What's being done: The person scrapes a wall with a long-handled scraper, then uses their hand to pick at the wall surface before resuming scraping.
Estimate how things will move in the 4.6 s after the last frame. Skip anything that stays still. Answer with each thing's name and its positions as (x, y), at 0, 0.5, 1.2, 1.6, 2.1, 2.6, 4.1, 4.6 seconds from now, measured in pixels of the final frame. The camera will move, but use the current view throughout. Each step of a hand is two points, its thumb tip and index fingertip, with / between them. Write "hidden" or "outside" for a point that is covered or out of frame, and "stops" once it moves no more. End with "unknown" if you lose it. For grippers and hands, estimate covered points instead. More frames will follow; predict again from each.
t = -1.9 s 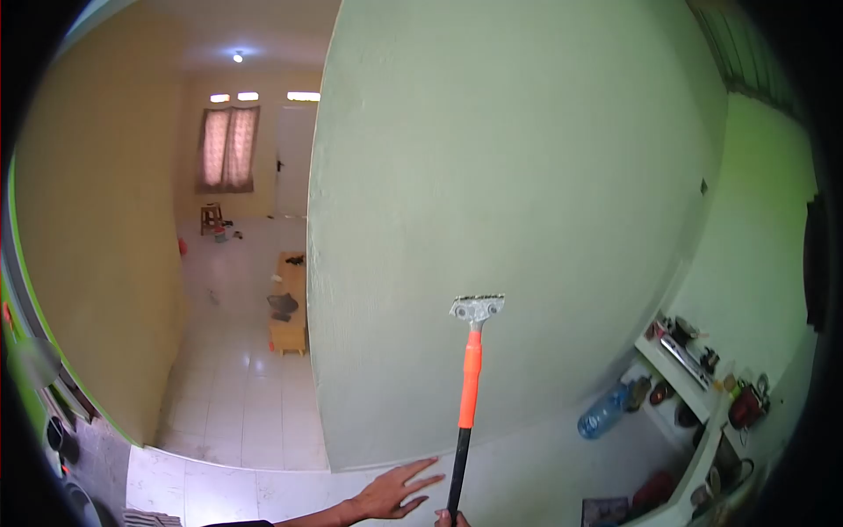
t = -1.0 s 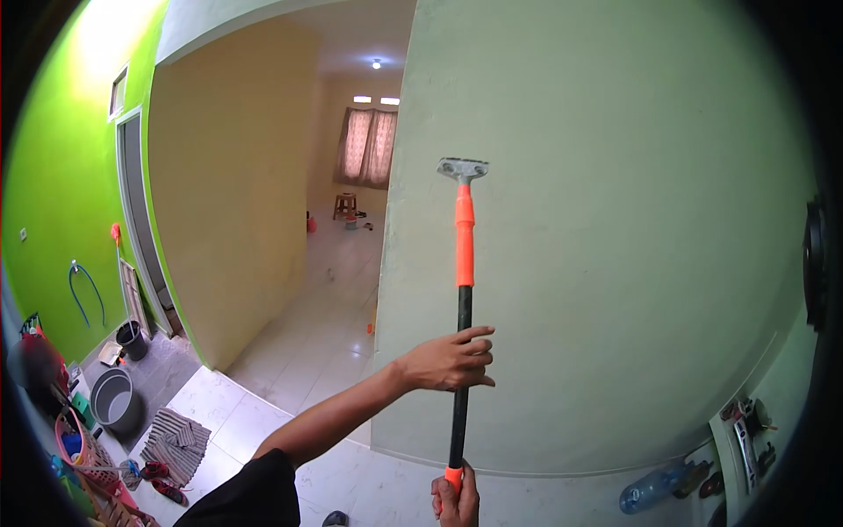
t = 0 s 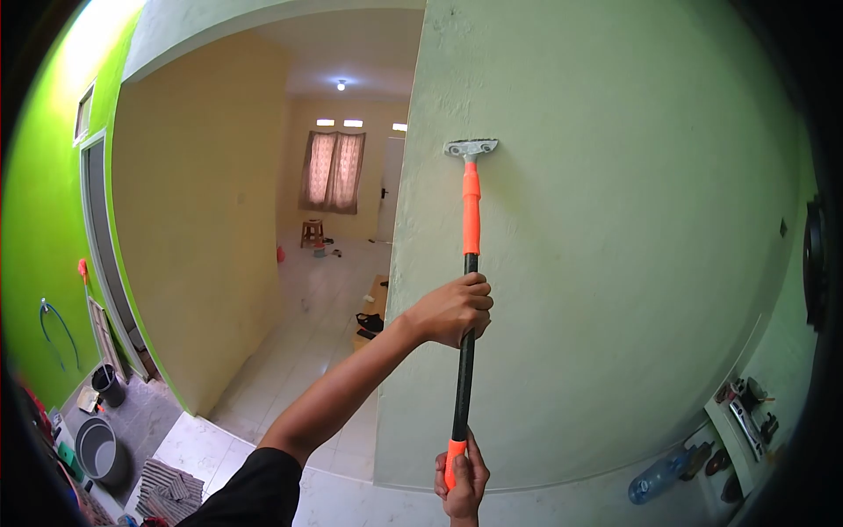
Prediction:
long scraper with orange and black handle: (470, 285) (474, 271) (479, 249) (487, 241) (488, 237) (491, 226) (500, 224) (504, 205)
left hand: (475, 325)/(463, 325) (481, 310)/(468, 312) (480, 289)/(469, 288) (492, 281)/(483, 279) (494, 274)/(483, 273) (497, 261)/(485, 261) (501, 260)/(491, 257) (500, 244)/(500, 239)
right hand: (461, 453)/(462, 425) (456, 447)/(463, 421) (464, 434)/(467, 408) (483, 437)/(488, 407) (484, 430)/(489, 399) (490, 425)/(496, 393) (503, 415)/(504, 386) (515, 391)/(510, 365)

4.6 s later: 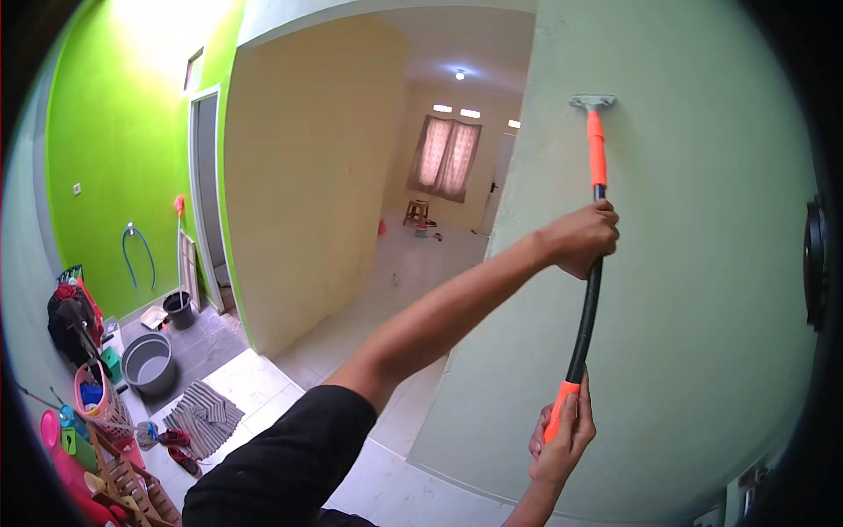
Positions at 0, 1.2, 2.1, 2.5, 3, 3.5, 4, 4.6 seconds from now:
long scraper with orange and black handle: (599, 227) (616, 207) (620, 184) (616, 178) (606, 182) (596, 244) (559, 328) (586, 282)
left hand: (590, 262)/(591, 257) (608, 228)/(603, 223) (610, 203)/(606, 197) (605, 199)/(601, 192) (595, 205)/(594, 200) (584, 270)/(583, 268) (549, 366)/(543, 364) (580, 315)/(573, 310)
right hand: (566, 398)/(570, 374) (599, 380)/(604, 349) (609, 348)/(610, 318) (601, 340)/(601, 313) (590, 348)/(593, 318) (563, 406)/(572, 380) (506, 474)/(515, 455) (542, 443)/(550, 418)

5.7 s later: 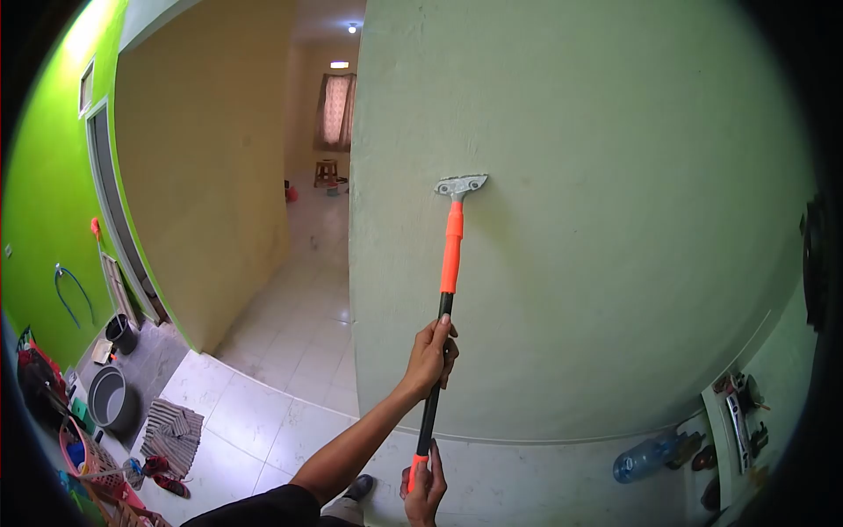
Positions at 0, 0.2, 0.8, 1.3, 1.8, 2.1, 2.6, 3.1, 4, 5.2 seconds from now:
long scraper with orange and black handle: (444, 320) (445, 318) (450, 308) (464, 307) (460, 317) (459, 320) (462, 310) (465, 303) (470, 280) (462, 255)
left hand: (444, 315)/(455, 337) (449, 314)/(450, 339) (456, 302)/(456, 327) (472, 300)/(472, 329) (466, 309)/(467, 335) (463, 314)/(466, 339) (468, 305)/(468, 331) (472, 296)/(471, 324) (482, 272)/(476, 300) (470, 243)/(467, 274)
right hand: (419, 462)/(424, 446) (420, 456)/(424, 443) (424, 443)/(419, 437) (445, 457)/(447, 444) (444, 457)/(448, 442) (444, 456)/(449, 442) (445, 454)/(438, 454) (449, 446)/(451, 431) (460, 441)/(463, 427) (457, 423)/(457, 407)

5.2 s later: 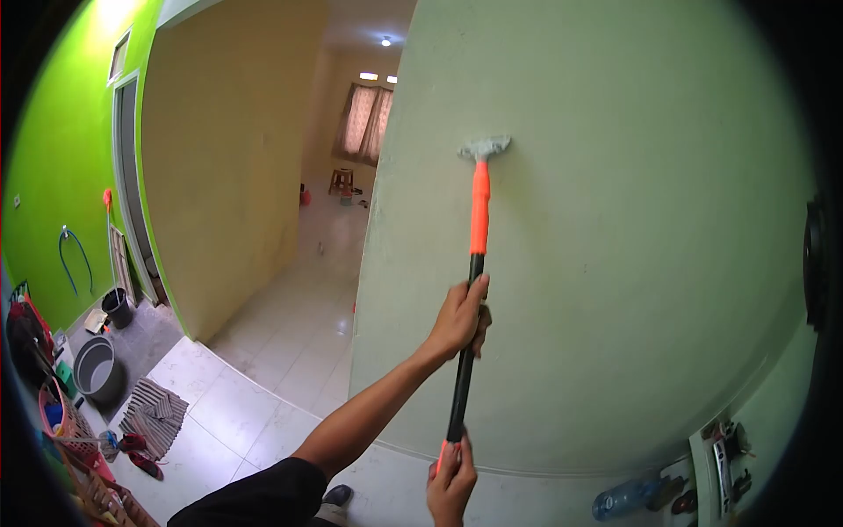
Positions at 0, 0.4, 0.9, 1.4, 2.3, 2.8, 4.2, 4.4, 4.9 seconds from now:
long scraper with orange and black handle: (476, 283) (469, 296) (468, 304) (432, 348) (452, 266) (426, 301) (425, 229) (423, 292) (437, 345)
left hand: (486, 273)/(478, 303) (483, 285)/(471, 313) (479, 285)/(480, 310) (438, 337)/(438, 357) (461, 248)/(458, 274) (435, 287)/(432, 311) (433, 207)/(431, 235) (431, 275)/(428, 301) (446, 333)/(442, 351)
right hand: (451, 445)/(452, 430) (446, 451)/(444, 439) (447, 455)/(452, 436) (415, 471)/(420, 459) (426, 418)/(429, 403) (408, 443)/(418, 426) (420, 393)/(427, 376) (412, 428)/(411, 424) (415, 456)/(407, 462)

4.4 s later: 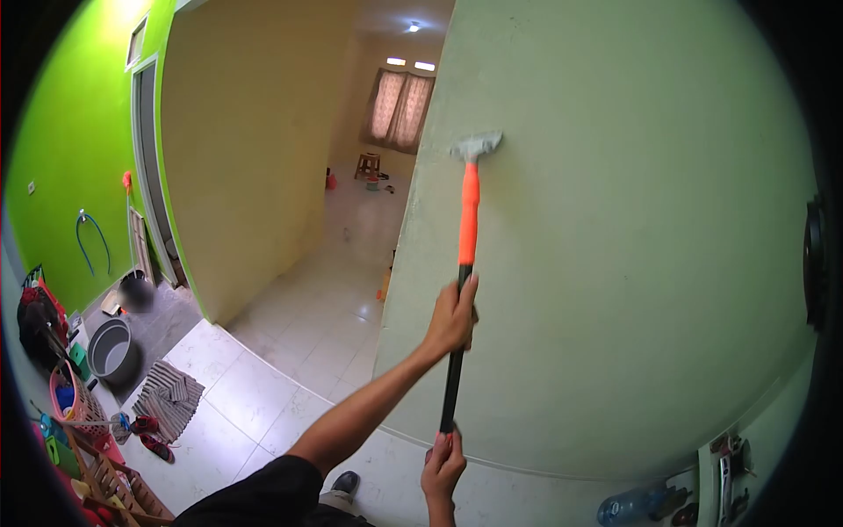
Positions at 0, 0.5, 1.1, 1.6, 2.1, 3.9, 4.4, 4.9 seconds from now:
long scraper with orange and black handle: (464, 292) (471, 346) (469, 358) (491, 420) (474, 444) hidden (570, 390) (567, 402)
left hand: (474, 275)/(469, 302) (484, 335)/(478, 354) (482, 348)/(476, 367) (502, 413)/(497, 434) (468, 440)/(480, 458) unknown
right hand: (442, 434)/(440, 428) (440, 459)/(430, 464) (440, 468)/(433, 472) (459, 509)/(453, 500) (481, 469)/(482, 448) unknown

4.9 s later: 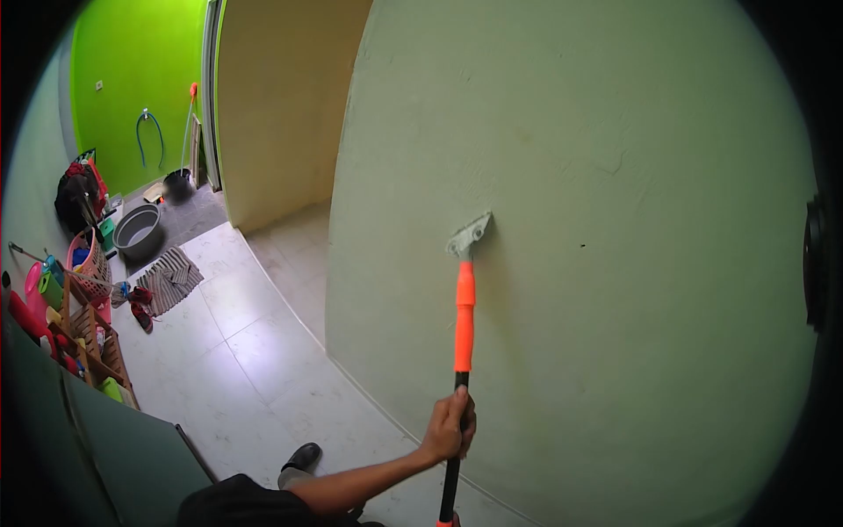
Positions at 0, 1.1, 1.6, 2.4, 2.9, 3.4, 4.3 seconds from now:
long scraper with orange and black handle: (461, 395) hidden hidden (431, 314) (389, 316) (372, 313) (366, 368)

